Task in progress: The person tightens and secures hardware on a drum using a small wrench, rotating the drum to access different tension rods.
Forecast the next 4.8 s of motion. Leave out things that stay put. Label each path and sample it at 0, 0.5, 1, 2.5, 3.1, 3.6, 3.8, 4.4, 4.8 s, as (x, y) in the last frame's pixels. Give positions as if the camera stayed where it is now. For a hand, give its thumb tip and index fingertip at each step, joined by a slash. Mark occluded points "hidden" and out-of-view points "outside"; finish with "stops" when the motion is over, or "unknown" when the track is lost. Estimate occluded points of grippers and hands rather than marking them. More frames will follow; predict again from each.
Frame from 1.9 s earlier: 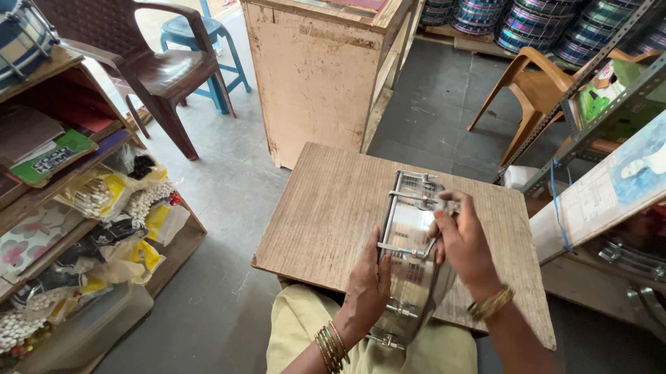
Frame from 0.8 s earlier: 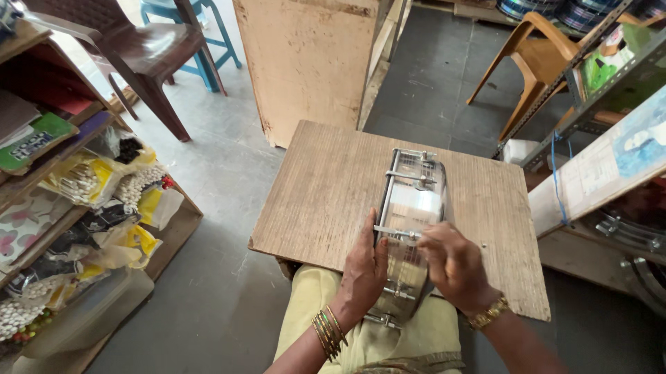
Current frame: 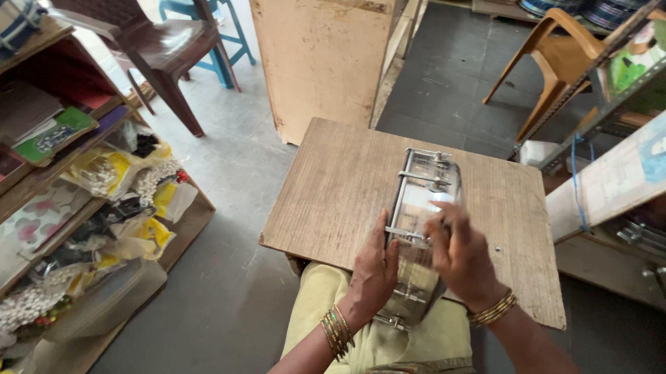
shiny steel drum: (418, 239) (416, 237) (418, 237) (424, 230) (424, 222) (426, 233) (428, 245) (440, 250) (452, 253)
small metal wrench: (439, 224) (450, 225) (455, 206) (447, 196) (451, 191) (456, 182) (455, 201) (472, 224) (499, 226)
left hand: (394, 242)/(382, 208) (391, 241)/(379, 207) (392, 241)/(379, 208) (401, 228)/(391, 200) (405, 220)/(396, 189) (404, 230)/(395, 200) (405, 247)/(396, 214) (446, 207)/(435, 168) (453, 209)/(443, 172)
right hand: (429, 223)/(434, 201) (443, 217)/(448, 196) (451, 193)/(454, 174) (444, 176)/(447, 154) (444, 181)/(450, 152) (444, 183)/(458, 150) (444, 201)/(455, 167) (465, 216)/(472, 185) (497, 215)/(499, 197)

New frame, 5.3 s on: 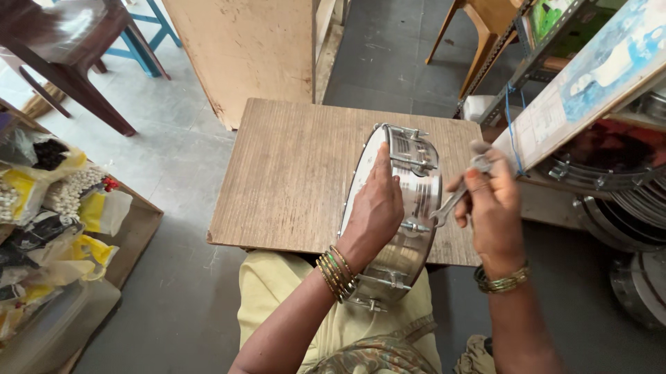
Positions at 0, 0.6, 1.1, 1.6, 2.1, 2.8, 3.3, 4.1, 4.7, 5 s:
shiny steel drum: (400, 216) (407, 218) (404, 216) (404, 224) (404, 217) (407, 215) (411, 218) (411, 219) (404, 236) (398, 237)
small metal wrench: (458, 193) (460, 221) (460, 208) (465, 242) (453, 197) (465, 226) (455, 192) (463, 197) (497, 217) (457, 227)
left hand: (397, 179)/(381, 142) (409, 182)/(391, 146) (402, 186)/(386, 148) (400, 188)/(384, 151) (407, 189)/(388, 150) (403, 183)/(387, 144) (408, 192)/(394, 150) (410, 195)/(395, 151) (392, 219)/(376, 178) (385, 238)/(368, 197)
right hand: (472, 167)/(471, 147) (468, 215)/(483, 194) (460, 198)/(465, 189) (467, 236)/(480, 229) (452, 182)/(456, 177) (463, 219)/(473, 212) (458, 179)/(458, 176) (458, 187)/(463, 180) (517, 201)/(525, 195) (463, 221)/(477, 218)

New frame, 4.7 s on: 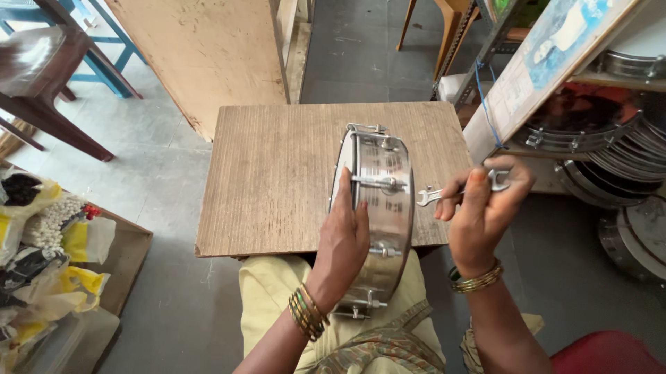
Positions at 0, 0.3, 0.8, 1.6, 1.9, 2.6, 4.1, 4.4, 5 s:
shiny steel drum: (377, 220) (370, 222) (360, 223) (364, 227) (361, 225) (367, 228) (361, 226) stops
small metal wrench: (460, 189) (424, 204) (393, 178) (396, 179) (407, 216) (412, 206) (408, 182) (401, 192) (402, 189)
left hand: (363, 205)/(342, 166) (358, 224)/(335, 186) (350, 236)/(325, 196) (350, 241)/(325, 200) (347, 238)/(322, 198) (353, 243)/(327, 204) (341, 240)/(317, 202) (343, 241)/(318, 201) (337, 237)/(312, 201)
right hand: (477, 172)/(484, 165) (429, 197)/(442, 193) (386, 144)/(385, 143) (398, 143)/(399, 140) (401, 211)/(413, 203) (413, 197)/(425, 185) (410, 163)/(414, 154) (399, 184)/(405, 173) (401, 176)/(406, 163)

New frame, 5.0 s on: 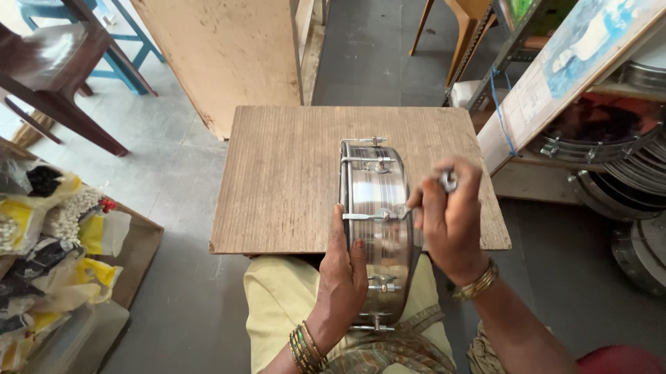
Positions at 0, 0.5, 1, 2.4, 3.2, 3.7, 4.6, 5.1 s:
shiny steel drum: (378, 233) (381, 234) (376, 231) (389, 236) (381, 250) (348, 230) (352, 223) (367, 209)
small metal wrench: (427, 195) (408, 190) (416, 215) (419, 186) (431, 199) (408, 254) hidden hidden
left hand: (357, 241)/(333, 204) (363, 246)/(341, 207) (360, 244)/(336, 205) (373, 245)/(350, 206) (367, 186)/(337, 154) (306, 195)/(288, 174) (308, 208)/(295, 183) (335, 233)/(320, 202)
right hand: (426, 182)/(432, 169) (408, 160)/(410, 152) (408, 208)/(419, 195) (417, 157)/(420, 151) (427, 183)/(427, 165) (402, 230)/(402, 243) (389, 233)/(389, 240) (400, 216)/(402, 221)

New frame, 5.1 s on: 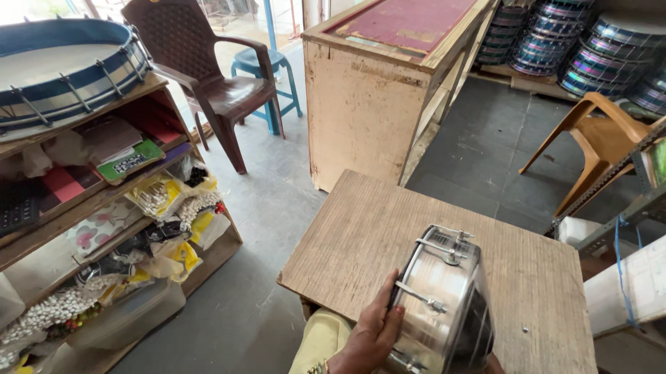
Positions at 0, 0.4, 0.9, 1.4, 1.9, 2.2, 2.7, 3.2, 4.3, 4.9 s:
shiny steel drum: (437, 303) (460, 327) (469, 325) (465, 317) (467, 330) (474, 331) (458, 319) stops
small metal wrench: hidden (555, 327) (541, 343) (512, 349) (533, 302) (539, 358) (510, 298) (486, 328) (496, 286) (491, 285)
left hand: (401, 311)/(396, 277) (432, 321)/(427, 279) (442, 321)/(438, 281) (443, 321)/(435, 277) (450, 342)/(440, 294) (453, 346)/(445, 298) (438, 320)/(427, 278) (436, 317)/(429, 282) stops
right hand: (469, 328)/(470, 334) (566, 316)/(574, 307) (553, 337)/(570, 331) (503, 337)/(516, 332) (548, 276)/(549, 269) (537, 348)/(557, 344) (513, 278)/(519, 269) (478, 328)/(492, 320) (503, 258)/(503, 249) (493, 258)/(489, 249)

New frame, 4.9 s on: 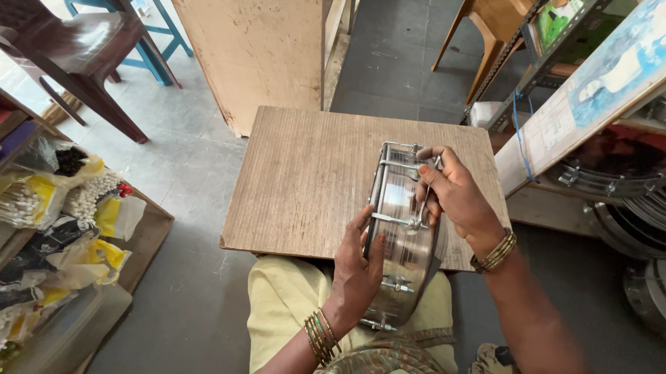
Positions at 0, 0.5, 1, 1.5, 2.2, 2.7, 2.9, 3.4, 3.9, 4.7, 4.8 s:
shiny steel drum: (402, 235) (403, 233) (405, 236) (409, 239) (406, 238) (408, 239) (407, 241) (407, 234) (408, 237) (422, 241) (421, 240)
small metal wrench: (428, 193) (440, 208) (439, 228) (477, 196) (433, 203) (441, 202) (432, 201) (443, 203) (439, 240) (474, 265) (473, 269)
left hand: (381, 236)/(369, 207) (385, 240)/(373, 208) (387, 243)/(374, 212) (389, 245)/(377, 213) (387, 242)/(376, 211) (390, 246)/(378, 214) (390, 245)/(377, 213) (390, 244)/(377, 212) (391, 246)/(377, 213) (406, 264)/(397, 230) (406, 264)/(397, 230)
right hand: (426, 167)/(421, 159) (437, 196)/(439, 182) (438, 222)/(443, 210) (487, 174)/(491, 166) (434, 173)/(429, 160) (437, 187)/(436, 169) (427, 177)/(421, 167) (443, 193)/(444, 174) (430, 240)/(431, 232) (474, 257)/(480, 250) (462, 268)/(470, 265)

